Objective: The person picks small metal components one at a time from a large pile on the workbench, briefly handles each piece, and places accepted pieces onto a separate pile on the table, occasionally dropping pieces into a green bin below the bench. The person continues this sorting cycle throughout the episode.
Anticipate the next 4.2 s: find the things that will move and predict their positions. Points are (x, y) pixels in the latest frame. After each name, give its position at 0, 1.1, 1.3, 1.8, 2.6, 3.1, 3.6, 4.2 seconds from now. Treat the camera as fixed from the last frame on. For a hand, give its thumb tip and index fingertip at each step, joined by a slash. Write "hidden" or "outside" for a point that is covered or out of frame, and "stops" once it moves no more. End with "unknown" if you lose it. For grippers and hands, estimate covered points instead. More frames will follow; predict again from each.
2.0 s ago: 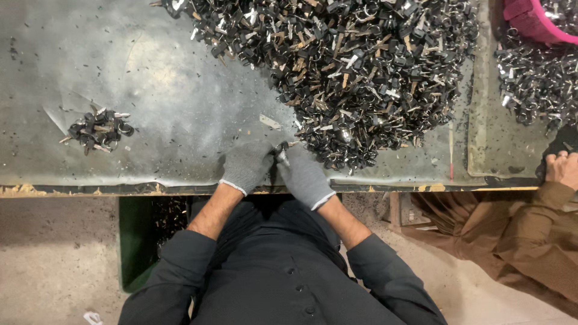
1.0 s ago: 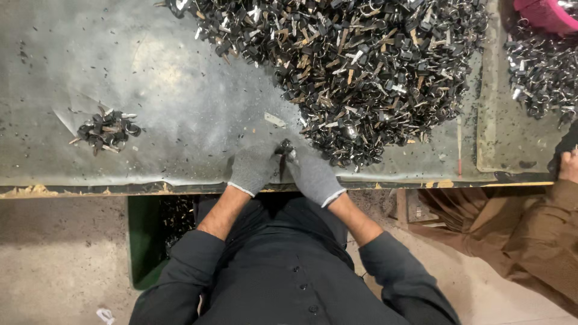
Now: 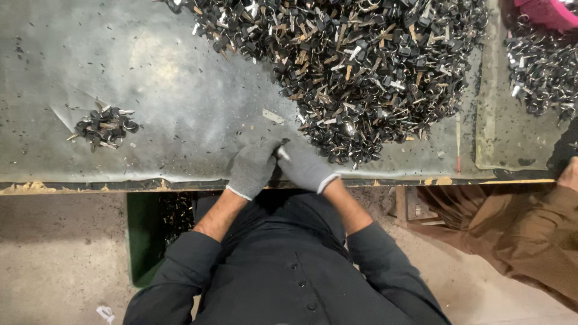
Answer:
left hand: (271, 155)/(278, 144) (274, 159)/(270, 159) (278, 159)/(270, 160) (276, 161)/(273, 162) (276, 156)/(273, 145) (275, 154)/(277, 145) (275, 154)/(279, 144) (270, 150)/(279, 131)
right hand: (281, 164)/(286, 160) (292, 158)/(296, 153) (292, 166)/(298, 164) (290, 161)/(296, 154) (292, 168)/(299, 155) (292, 159)/(298, 159) (295, 163)/(298, 152) (291, 155)/(296, 151)

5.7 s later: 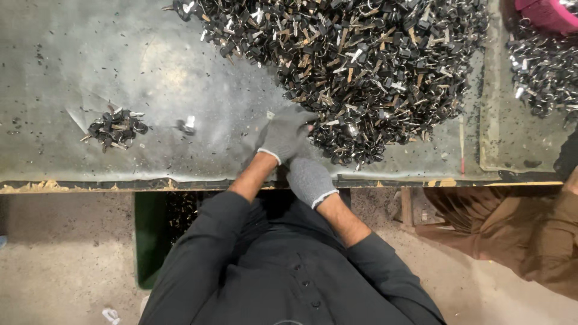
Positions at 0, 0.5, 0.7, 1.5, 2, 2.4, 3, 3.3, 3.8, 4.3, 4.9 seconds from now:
black-headed keys on a ring: hidden (318, 133) (313, 145) (276, 133) (288, 139) (292, 136) (286, 135) (282, 135) (286, 139) stops
small hand cutting tool: hidden hidden hidden hidden hidden hidden hidden (293, 146) (286, 156) (287, 161) (304, 156)
left hand: (312, 125)/(314, 113) (310, 134)/(315, 123) (303, 151)/(307, 140) (277, 153)/(281, 143) (282, 155)/(283, 147) (281, 154)/(281, 145) (280, 150)/(288, 139) (276, 154)/(278, 140) (276, 157)/(275, 156) (281, 166)/(275, 164) (287, 153)/(286, 136)
right hand: (288, 173)/(295, 172) (291, 179)/(296, 176) (301, 177)/(303, 150) (292, 159)/(292, 147) (291, 171)/(295, 161) (293, 158)/(300, 155) (291, 158)/(291, 145) (294, 157)/(297, 150) (284, 166)/(291, 163) (289, 170)/(297, 171) (300, 164)/(300, 159)

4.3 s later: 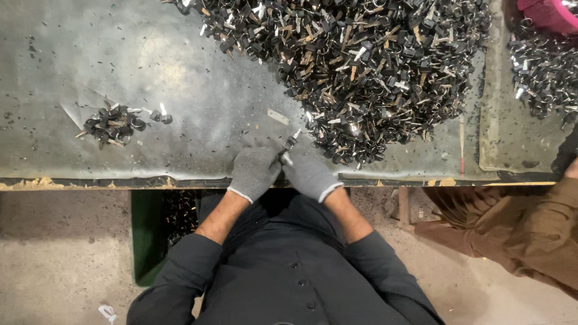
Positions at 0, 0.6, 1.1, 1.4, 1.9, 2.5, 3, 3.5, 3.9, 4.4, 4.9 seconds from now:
black-headed keys on a ring: (290, 143) (290, 139) (290, 140) (296, 138) (297, 139) (289, 136) (289, 136) (154, 112) stops
black-headed keys on a ring: hidden hidden hidden hidden hidden hidden hidden hidden (287, 124) (289, 140) (288, 145)
small hand cutting tool: (286, 159) (303, 155) (291, 152) (287, 152) (285, 150) (284, 148) (286, 151) (285, 150) (289, 164) (285, 174) hidden
left hand: (280, 164)/(274, 162) (286, 151)/(285, 134) (277, 150)/(287, 131) (276, 151)/(283, 136) (276, 152)/(284, 135) (273, 152)/(277, 136) (277, 157)/(279, 149) (281, 108)/(277, 95) (285, 133)/(288, 123) (287, 143)/(288, 135) (287, 148)/(287, 141)
right hand: (289, 168)/(296, 169) (299, 162)/(299, 157) (285, 163)/(292, 146) (286, 162)/(288, 155) (297, 157)/(300, 142) (285, 151)/(289, 150) (286, 171)/(289, 167) (293, 159)/(296, 132) (291, 173)/(297, 142) (294, 176)/(295, 166) (296, 170)/(296, 159)

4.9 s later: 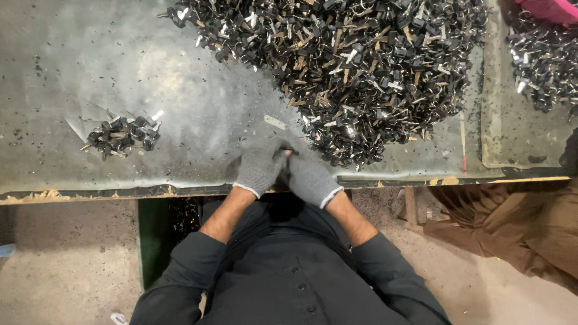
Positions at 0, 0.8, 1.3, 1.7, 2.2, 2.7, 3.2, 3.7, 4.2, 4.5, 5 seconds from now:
small hand cutting tool: hidden hidden hidden hidden (286, 159) (280, 158) (282, 163) (295, 155) (293, 162) (295, 161) (299, 159)
left hand: (287, 152)/(286, 146) (273, 150)/(277, 141) (273, 151)/(277, 142) (272, 151)/(279, 144) (270, 157)/(269, 149) (272, 159)/(271, 158) (274, 163)/(272, 163) (280, 172)/(274, 165) (275, 156)/(268, 147) (271, 157)/(272, 149) (252, 93)/(240, 74)
right hand: (296, 174)/(296, 163) (287, 159)/(289, 152) (292, 159)/(296, 153) (282, 160)/(287, 157) (287, 164)/(293, 162) (281, 169)/(283, 167) (285, 170)/(291, 170) (292, 161)/(303, 157) (292, 168)/(297, 161) (288, 162)/(293, 160) (295, 166)/(301, 145)

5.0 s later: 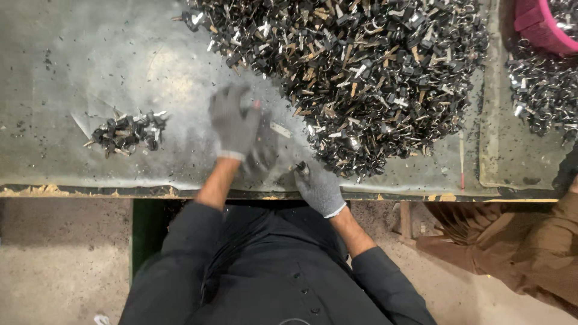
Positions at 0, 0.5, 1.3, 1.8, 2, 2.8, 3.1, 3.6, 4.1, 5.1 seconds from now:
small hand cutting tool: (301, 168) (306, 170) (309, 168) (313, 166) (317, 170) (311, 171) (311, 173) (309, 183) (310, 182) (310, 175)
large pile of black-headed keys: (359, 70) (359, 65) (353, 74) (356, 80) (358, 80) (345, 64) (337, 61) (342, 65) (346, 61) (345, 57)
left hand: (259, 100)/(249, 81) (312, 86)/(298, 61) (313, 128)/(308, 108) (277, 95)/(265, 79) (260, 161)/(269, 146) (303, 83)/(289, 53) (349, 53)/(343, 30) outside (321, 19)/outside (391, 86)/(387, 45)
right hand: (296, 174)/(303, 154) (296, 170)/(307, 159) (298, 166)/(307, 157) (301, 165)/(310, 156) (306, 172)/(312, 166) (298, 166)/(307, 161) (298, 166)/(306, 160) (299, 177)/(306, 173) (298, 174)/(306, 168) (299, 170)/(306, 164)

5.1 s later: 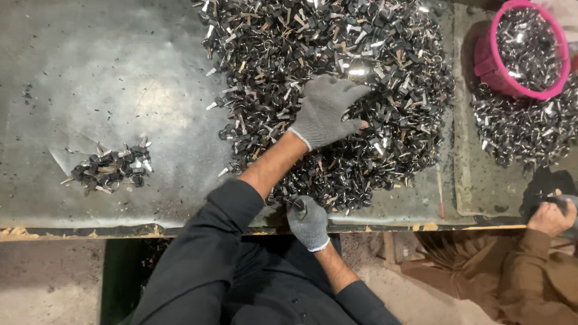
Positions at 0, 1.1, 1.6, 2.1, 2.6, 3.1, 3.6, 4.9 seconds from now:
small hand cutting tool: (299, 207) (299, 238) (297, 217) (297, 213) (294, 208) (292, 210) (292, 207) hidden
left hand: (375, 126)/(370, 90) outside (310, 26)/(314, 3) (248, 36)/(225, 31) (365, 62)/(348, 41) (243, 25)/(215, 14) (365, 78)/(358, 56) (277, 141)/(235, 109)
right hand: (287, 202)/(294, 196) (352, 218)/(359, 215) (288, 211)/(294, 208) (287, 207)/(294, 201) (285, 202)/(291, 196) (284, 206)/(290, 201) (283, 203)/(289, 198) (333, 192)/(347, 181)

